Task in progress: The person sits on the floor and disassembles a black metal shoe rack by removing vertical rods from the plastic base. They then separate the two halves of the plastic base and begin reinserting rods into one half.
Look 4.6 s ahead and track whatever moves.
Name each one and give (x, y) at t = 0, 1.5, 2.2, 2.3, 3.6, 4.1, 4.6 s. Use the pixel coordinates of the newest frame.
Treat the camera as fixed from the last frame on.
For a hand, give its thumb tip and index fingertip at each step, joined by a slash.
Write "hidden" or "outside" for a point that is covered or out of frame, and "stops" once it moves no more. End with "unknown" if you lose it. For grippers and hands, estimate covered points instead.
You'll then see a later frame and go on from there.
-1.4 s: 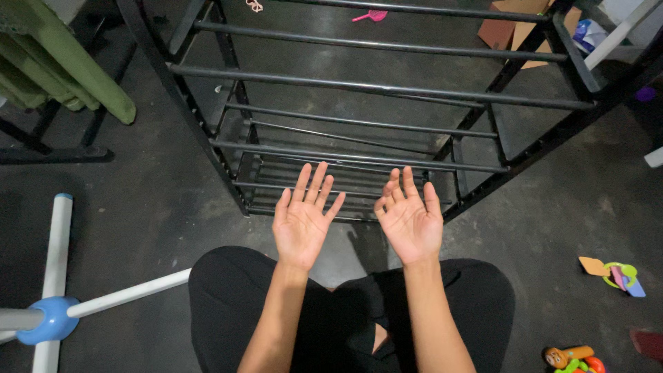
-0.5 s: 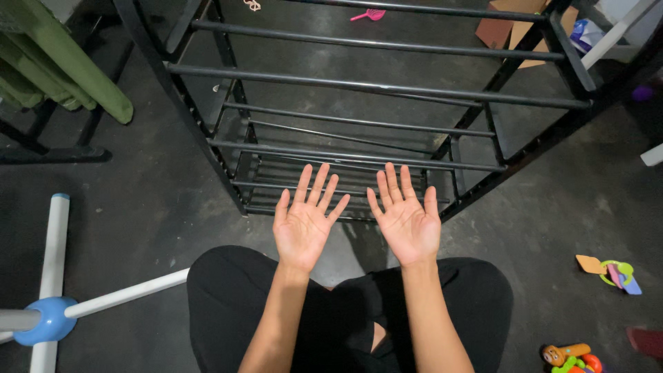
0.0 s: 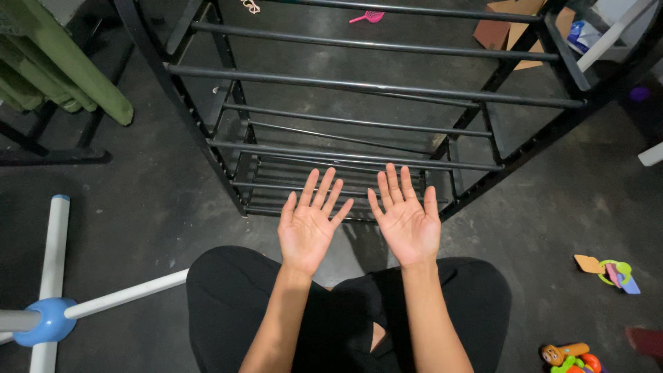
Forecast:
black shoe rack frame with rods: (340, 120) (370, 122) (362, 117) (362, 119) (330, 124) (321, 126) (345, 120)
black arched plastic side panel: (516, 130) (565, 112) (567, 112) (568, 111) (535, 127) (542, 123) (558, 120)
left hand: (293, 192)/(316, 168) (573, 127)/(571, 115) (555, 130)/(553, 126) (558, 130)/(554, 124) (499, 72)/(509, 38) (499, 49)/(505, 42) (533, 127)/(555, 105)
right hand: (432, 186)/(403, 166) (593, 133)/(603, 114) (586, 132)/(603, 120) (583, 132)/(599, 119) (578, 123)/(566, 127) (583, 130)/(565, 133) (575, 140)/(567, 130)

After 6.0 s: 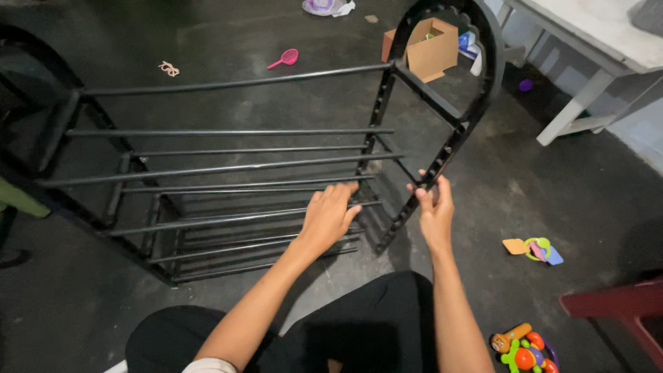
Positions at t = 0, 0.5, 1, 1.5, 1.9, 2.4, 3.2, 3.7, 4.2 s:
black shoe rack frame with rods: (197, 171) (188, 177) (181, 177) (180, 185) (180, 186) (178, 178) (184, 177) (175, 177) (169, 181)
black arched plastic side panel: (420, 135) (422, 136) (436, 131) (418, 122) (393, 129) (375, 151) (368, 189) stops
black metal rod: (264, 266) (275, 270) (245, 268) (246, 267) (246, 258) (249, 247) (255, 241) (252, 246) (232, 263)
left hand: (358, 210)/(353, 190) (304, 123)/(308, 108) (308, 137)/(313, 128) (304, 144)/(307, 136) (304, 145)/(305, 137) (308, 140)/(307, 131) (312, 142)/(311, 132) (319, 143)/(317, 134) (302, 151)/(301, 132)
right hand: (420, 190)/(425, 174) (428, 191)/(434, 175) (443, 183)/(455, 167) (444, 152)/(453, 135) (396, 177)/(417, 156) (396, 172)/(409, 167) (388, 202)/(397, 185) (385, 207)/(398, 197) (298, 238)/(304, 222)

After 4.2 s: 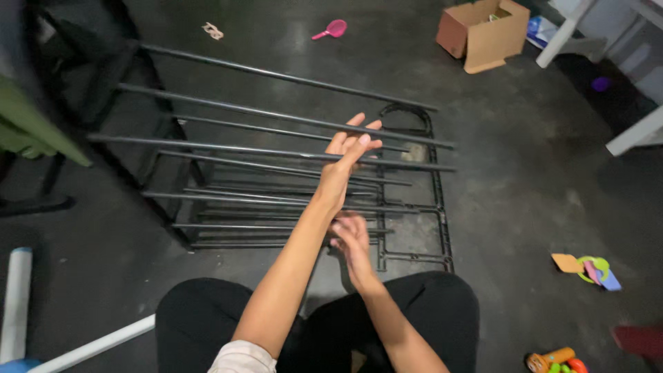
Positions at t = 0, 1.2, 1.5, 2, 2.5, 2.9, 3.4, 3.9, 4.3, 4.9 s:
black shoe rack frame with rods: (223, 155) (200, 156) (181, 146) (212, 146) (258, 173) (270, 189) (265, 190) stops
black metal rod: (280, 246) (266, 250) (259, 235) (388, 172) (430, 146) (421, 137) (415, 146) (409, 149) (400, 151) (425, 163)
black metal rod: hidden hidden hidden (330, 152) (312, 113) (287, 115) (311, 150) (304, 155) stops
black metal rod: hidden hidden hidden (347, 161) (390, 120) (366, 114) (375, 128) stops
left hand: (364, 138)/(363, 116) (107, 199)/(118, 201) (93, 207)/(110, 207) (152, 207)/(177, 207) (222, 219)/(243, 216) (236, 231)/(259, 228) (258, 229)/(270, 233) (302, 237)/(290, 224) (307, 250)/(306, 229) (305, 253)/(305, 230)
right hand: (341, 226)/(347, 210) (316, 157)/(322, 145) (318, 168)/(327, 153) (322, 197)/(345, 191) (368, 198)/(373, 194) (373, 202)/(375, 198) (371, 206)/(374, 204) (364, 216)/(370, 209) (363, 214)/(369, 213) (403, 185)/(406, 183)

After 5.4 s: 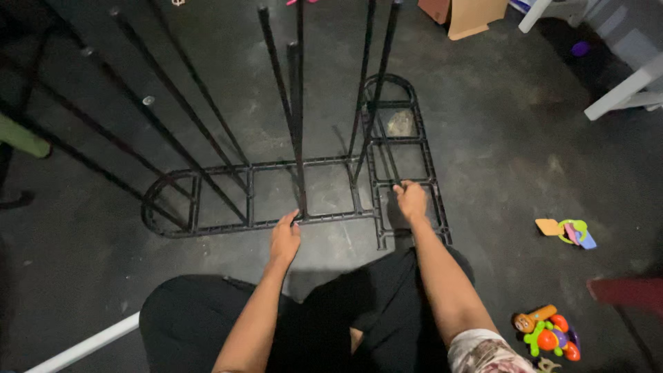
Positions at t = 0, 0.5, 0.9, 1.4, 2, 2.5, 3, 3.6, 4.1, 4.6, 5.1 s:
black metal rod: (297, 135) (297, 135) (297, 135) (302, 130) (316, 131) (317, 136) (328, 129) (319, 128) (323, 140) (328, 122) (421, 115)
left hand: (296, 226)/(297, 210) (298, 220)/(297, 206) (296, 220)/(298, 206) (304, 226)/(300, 212) (305, 233)/(302, 216) (301, 234)/(301, 211) (297, 237)/(302, 213) (298, 234)/(300, 218) (290, 224)/(295, 219) (292, 226)/(291, 226) (292, 227)/(297, 220)
right hand: (396, 187)/(402, 185) (390, 193)/(395, 183) (391, 188)/(390, 178) (296, 216)/(301, 204) (303, 209)/(302, 206) (300, 209)/(299, 207) (304, 209)/(303, 206) (300, 211)/(301, 204) (300, 177)/(301, 199) (296, 178)/(310, 196) (353, 153)/(359, 177)

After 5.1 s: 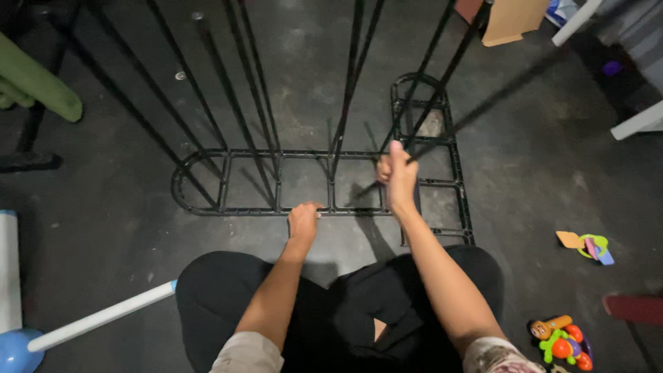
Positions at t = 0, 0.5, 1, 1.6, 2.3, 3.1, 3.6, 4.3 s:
black metal rod: (477, 112) (443, 155) (419, 157) (425, 156) stops
black metal rod: (435, 93) (435, 93) (435, 93) (435, 93) (443, 95) (448, 110) (389, 112) (415, 104)
left hand: (315, 213)/(320, 207) (320, 208)/(320, 195) (321, 204)/(325, 196) (359, 208)/(364, 199) (361, 219)/(361, 213) stops
right hand: (397, 144)/(399, 168) (437, 160)/(446, 152) (420, 185)/(424, 165) (393, 171)/(403, 156) (392, 150)/(392, 170) (399, 147)/(397, 168) (381, 154)/(380, 174) (392, 151)/(386, 166)

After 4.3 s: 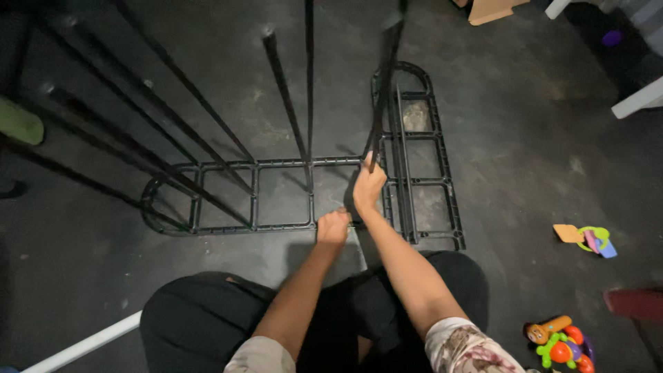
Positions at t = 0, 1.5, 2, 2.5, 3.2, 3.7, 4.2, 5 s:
black metal rod: (380, 109) (400, 117) (416, 100) (422, 113) (488, 111) (405, 147) (406, 158) (391, 172)
left hand: (346, 228)/(344, 223) (355, 228)/(361, 207) (357, 225)/(362, 204) (362, 227)/(363, 200) (360, 225)/(364, 204) (358, 225)/(361, 206) (347, 222)/(350, 206) (233, 237)/(224, 227)
right hand: (369, 155)/(365, 171) (367, 176)/(368, 174) (373, 165)/(374, 164) (374, 156)/(371, 175) (427, 150)/(424, 169) (413, 179)/(419, 173) (411, 192)/(417, 177) (284, 219)/(280, 207)

